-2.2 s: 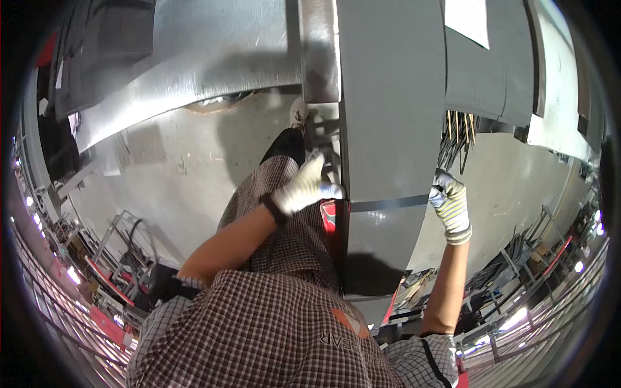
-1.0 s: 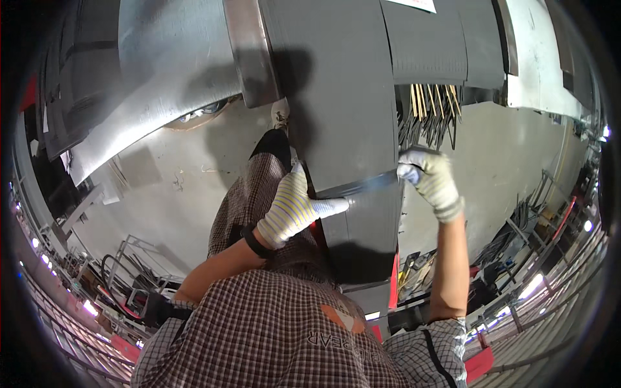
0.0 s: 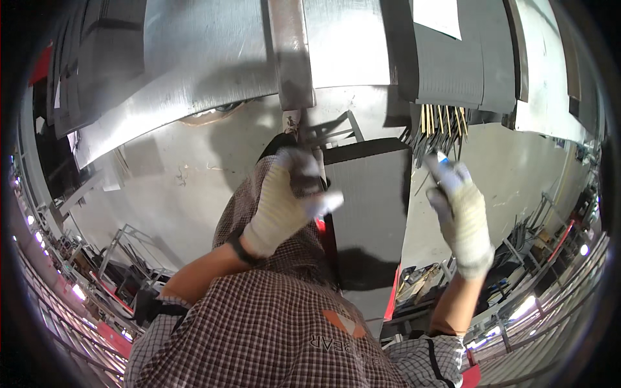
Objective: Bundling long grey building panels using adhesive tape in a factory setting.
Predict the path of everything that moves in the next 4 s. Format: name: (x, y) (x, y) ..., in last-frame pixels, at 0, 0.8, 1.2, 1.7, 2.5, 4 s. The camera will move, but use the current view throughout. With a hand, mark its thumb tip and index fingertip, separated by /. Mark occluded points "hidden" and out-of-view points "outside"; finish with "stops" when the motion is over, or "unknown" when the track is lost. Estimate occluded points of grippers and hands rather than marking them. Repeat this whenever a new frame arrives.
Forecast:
roll of black adhesive tape: (441, 167) (419, 162) (384, 176) (339, 195) hidden (268, 158)
bundle of long grey panels: (369, 233) (367, 215) (365, 217) (377, 237) (353, 235) (167, 10)
long rectangular metal bar: (291, 53) (291, 53) (291, 53) (291, 53) (310, 4) hidden
left hand: (345, 196)/(321, 172) (333, 193)/(330, 171) (320, 178)/(325, 161) (390, 166)/(410, 158) (327, 92)/(304, 35) (209, 153)/(239, 150)
right hand: (423, 196)/(425, 164) (334, 215)/(413, 183) (328, 203)/(406, 175) (320, 241)/(327, 212) (417, 191)/(431, 169) (181, 180)/(209, 136)

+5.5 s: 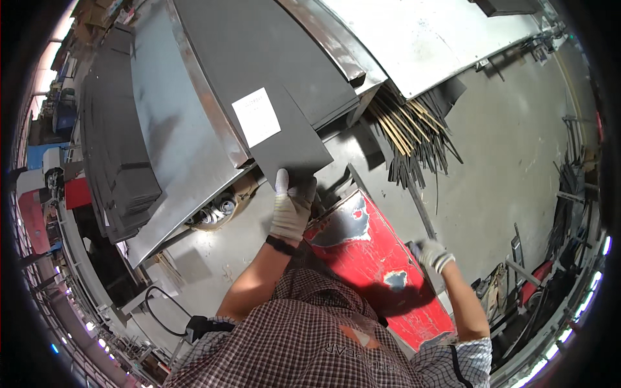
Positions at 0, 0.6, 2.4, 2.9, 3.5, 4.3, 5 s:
roll of black adhesive tape: (415, 251) (382, 177) (302, 210) (347, 177) (376, 195) (378, 167) (303, 218)
bundle of long grey panels with paper label: (243, 82) (266, 117) (258, 132) (263, 138) (280, 148) (297, 154) (244, 143)
left hand: (279, 170)/(294, 166) (318, 227)/(311, 207) (308, 214)/(306, 203) (326, 210)/(312, 192) (325, 220)/(309, 194) (310, 208)/(309, 198) (290, 219)/(291, 215)
right hand: (409, 245)/(416, 246) (358, 214)/(367, 187) (313, 223)/(320, 178) (335, 204)/(330, 191) (355, 184)/(377, 186) (369, 179)/(374, 170) (300, 227)/(309, 170)

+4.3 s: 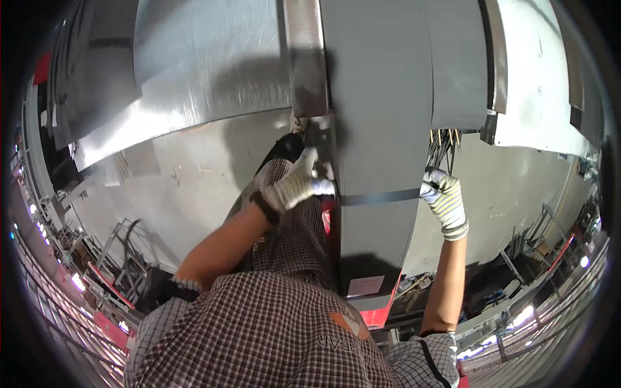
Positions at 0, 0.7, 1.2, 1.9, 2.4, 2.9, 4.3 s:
roll of black adhesive tape: (430, 180) (338, 207) (425, 176) (431, 180) (434, 188) hidden hidden
bundle of long grey panels with paper label: (380, 136) (376, 121) (371, 137) (370, 174) (386, 161) (377, 157) (374, 214)
left hand: (329, 176)/(330, 162) (321, 202)/(323, 196) (358, 205)/(345, 167) (354, 191)/(342, 160) (332, 193)/(327, 176) (327, 181)/(333, 162) (367, 146)/(364, 131)
right hand: (416, 187)/(423, 178) (332, 220)/(386, 165) (412, 178)/(415, 174) (419, 185)/(426, 173) (424, 197)/(433, 180) (339, 206)/(376, 169) (404, 152)/(406, 141)

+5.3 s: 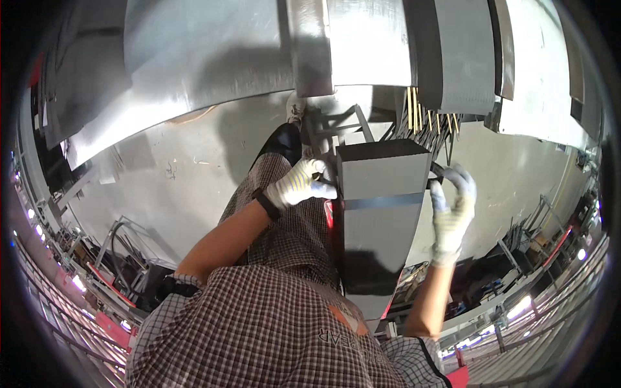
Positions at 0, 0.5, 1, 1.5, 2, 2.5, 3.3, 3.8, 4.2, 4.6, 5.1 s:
roll of black adhesive tape: (436, 174) (405, 182) (362, 194) (423, 187) (405, 279) (337, 292) (102, 4) hidden hidden hidden hidden
bundle of long grey panels with paper label: (378, 233) (380, 212) (396, 249) (383, 260) (348, 244) (285, 107) hidden hidden hidden hidden hidden
left hand: (332, 192)/(331, 183) (364, 157)/(375, 153) (371, 174)/(402, 162) (409, 180)/(429, 168) (323, 209)/(337, 178) (270, 225)/(286, 203) (125, 165)/(138, 154) (57, 103)/(64, 104) (60, 74)/(65, 73) (56, 81)/(59, 72) (43, 82)/(54, 64)
right hand: (419, 190)/(444, 174) (340, 212)/(424, 184) (345, 236)/(365, 210) (419, 184)/(424, 182) (360, 304)/(389, 268) (306, 289)/(352, 270) (108, 18)/outside unknown

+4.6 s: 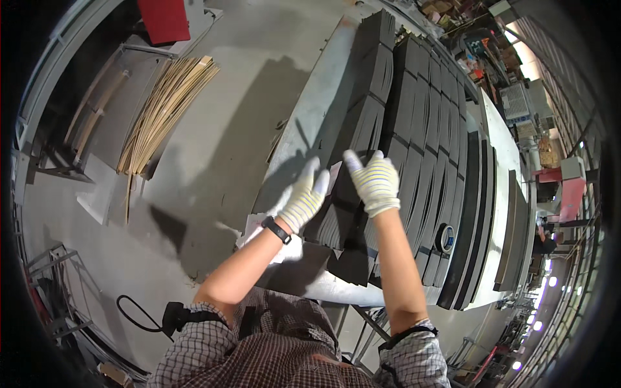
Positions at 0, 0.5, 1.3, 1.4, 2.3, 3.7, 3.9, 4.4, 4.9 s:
bundle of long grey panels with paper label: (359, 131) (376, 168) (457, 314) (455, 324) (427, 307) (432, 312) (426, 315) (432, 311) (435, 306)
left hand: (329, 177)/(324, 164) (337, 159)/(352, 163) (467, 256)/(473, 240) (469, 279)/(475, 268) (446, 287)/(437, 289) (432, 324)/(429, 312) (426, 327)/(423, 316) (440, 315)/(436, 307) (441, 313)/(434, 307)
right hand: (346, 156)/(376, 156) (399, 186)/(412, 165) outside outside (409, 387)/(411, 378) (444, 320)/(444, 311) (438, 322)/(437, 313) (440, 326)/(435, 323) (434, 335)/(435, 333)

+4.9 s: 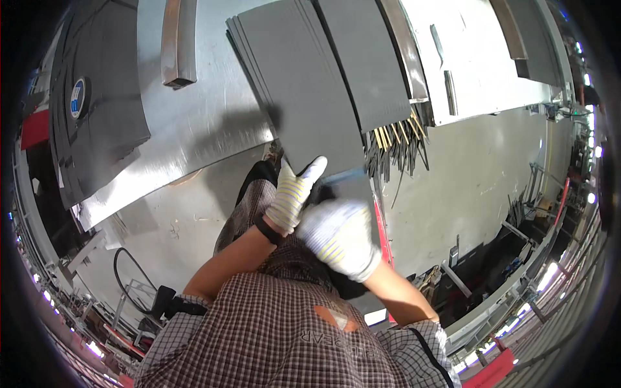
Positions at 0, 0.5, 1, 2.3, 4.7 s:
bundle of long grey panels with paper label: (320, 145) (328, 149) (334, 155) stops
left hand: (323, 161)/(315, 149) (294, 188)/(290, 201) (304, 150)/(317, 144) (384, 244)/(381, 240) (277, 213)/(281, 186)
right hand: (315, 224)/(322, 218) (349, 183)/(352, 146) (369, 173)/(345, 162) (317, 100)/(318, 92) (378, 182)/(391, 163)

